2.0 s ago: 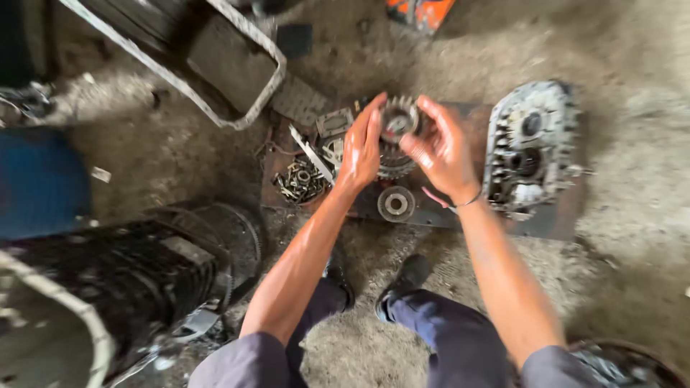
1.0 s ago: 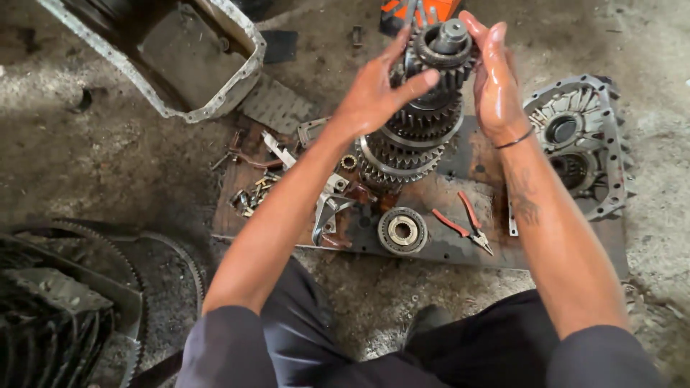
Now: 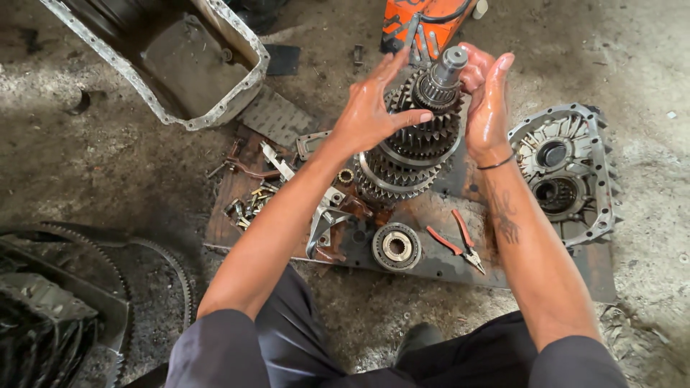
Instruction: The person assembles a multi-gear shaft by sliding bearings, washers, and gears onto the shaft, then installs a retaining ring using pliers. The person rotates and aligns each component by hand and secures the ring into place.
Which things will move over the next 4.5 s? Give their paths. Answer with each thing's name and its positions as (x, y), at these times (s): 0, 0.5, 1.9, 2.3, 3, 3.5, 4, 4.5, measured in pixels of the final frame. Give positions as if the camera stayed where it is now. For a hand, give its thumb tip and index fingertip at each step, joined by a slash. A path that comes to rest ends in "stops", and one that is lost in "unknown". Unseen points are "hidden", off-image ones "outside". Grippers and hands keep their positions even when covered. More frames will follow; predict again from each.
left hand: (429, 120)/(404, 46) (429, 83)/(425, 70) (403, 45)/(406, 52) (396, 37)/(399, 45) (394, 44)/(397, 48) (401, 45)/(411, 46) (402, 44)/(421, 49) (393, 42)/(404, 51)
right hand: (511, 59)/(462, 47) (452, 82)/(458, 82) (469, 87)/(474, 82) (447, 89)/(457, 76) (429, 75)/(427, 82) (426, 64)/(427, 55) (426, 58)/(430, 58) (521, 15)/(512, 29)

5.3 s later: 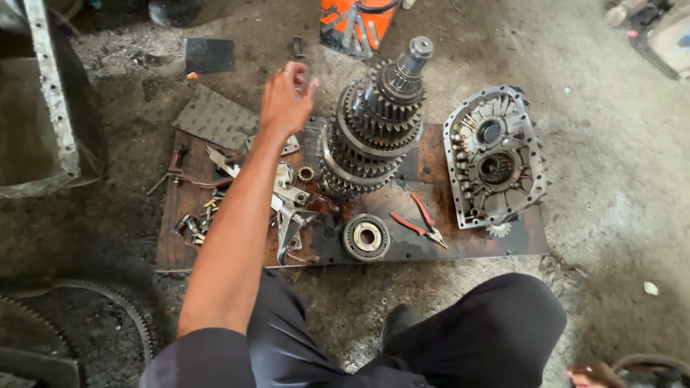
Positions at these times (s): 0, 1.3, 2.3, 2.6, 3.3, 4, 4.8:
small helical gear: (396, 92) (396, 92) (362, 90) (372, 94) (372, 94) (375, 87) (373, 88)
left hand: (316, 81)/(303, 70) (354, 107)/(351, 23) (371, 98)/(359, 57) (375, 100)/(365, 60) (390, 84)/(374, 58) stops
right hand: (596, 343)/(595, 331) (430, 101)/(411, 87) (383, 83)/(381, 67) (396, 77)/(385, 68) (381, 63)/(362, 81) (383, 64)/(365, 74) (384, 65)/(367, 79)

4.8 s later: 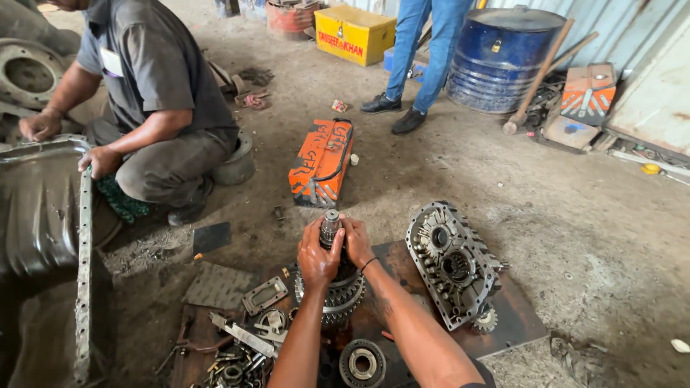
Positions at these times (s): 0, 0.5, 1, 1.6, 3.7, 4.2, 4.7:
left hand: (341, 230)/(324, 216) (340, 230)/(322, 216) (341, 230)/(323, 217) (327, 228)/(324, 217) (318, 235)/(315, 225) (314, 238)/(311, 229) (314, 238)/(311, 229)

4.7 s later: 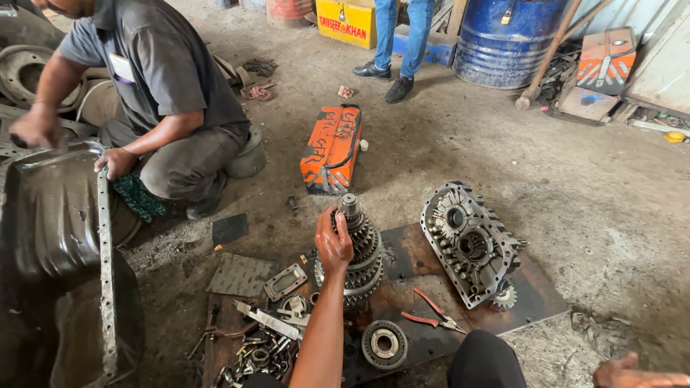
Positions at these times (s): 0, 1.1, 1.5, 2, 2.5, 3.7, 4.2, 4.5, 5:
small helical gear: (350, 223) (353, 213) (351, 211) (347, 210) (356, 207) (351, 214) stops
right hand: (631, 351)/(678, 373) (360, 194)/(355, 200) (359, 194)/(352, 199) (357, 194)/(350, 201) (370, 190)/(361, 196) (381, 203)/(373, 204) (378, 202)/(368, 203) (367, 186)/(353, 191) (363, 187)/(353, 200)

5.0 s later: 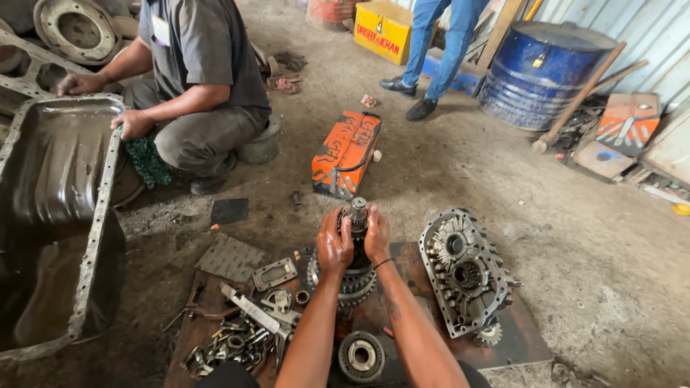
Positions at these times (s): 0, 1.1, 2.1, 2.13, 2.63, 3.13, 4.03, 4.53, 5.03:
round synchronizer hub: (361, 356) (361, 356) (361, 356) (361, 356) (361, 356) (364, 367) (366, 337) stops
left hand: (346, 217)/(341, 205) (351, 221)/(345, 211) (348, 225)/(346, 214) (348, 224)/(346, 214) (324, 233)/(321, 224) (307, 272)/(301, 265) (357, 353)/(330, 336) (360, 350)/(330, 336) (359, 347)/(341, 339)
right hand: (375, 205)/(361, 215) (392, 231)/(382, 227) (392, 218)/(370, 214) (388, 218)/(364, 215) (425, 276)/(430, 282) (362, 367)/(368, 359) (359, 351)/(376, 336) (360, 351)/(376, 337) (361, 348)/(376, 343)

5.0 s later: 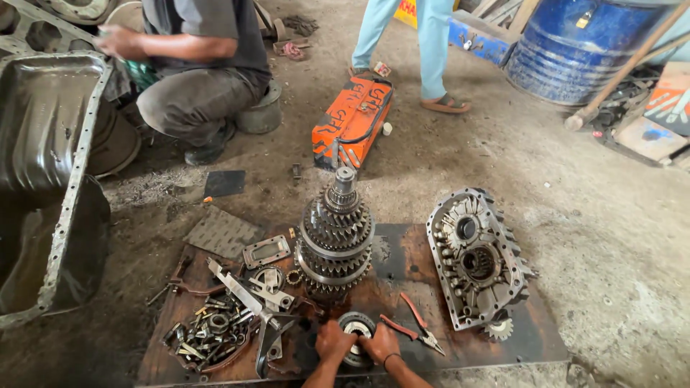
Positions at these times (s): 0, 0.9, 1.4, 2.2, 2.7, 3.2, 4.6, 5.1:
round synchronizer hub: (356, 336) (383, 325) (390, 335) (394, 344) (414, 342) (394, 346) (377, 331) (377, 331)
toothed synchronizer ring: hidden hidden hidden (353, 336) (359, 338) (357, 332) (375, 303) (380, 290)
left hand: (356, 337)/(338, 328) (380, 327)/(360, 307) (384, 327)/(364, 319) (351, 311)/(353, 333) (345, 314)/(357, 336) (341, 309)/(355, 329) (355, 281)/(370, 299) (355, 273)/(369, 282)
right hand: (359, 338)/(376, 333) (386, 331)/(381, 319) (386, 338)/(388, 327) (402, 348)/(410, 342) (414, 341)/(416, 334) (396, 344)/(403, 326) (404, 279)/(387, 284) (402, 279)/(392, 265)

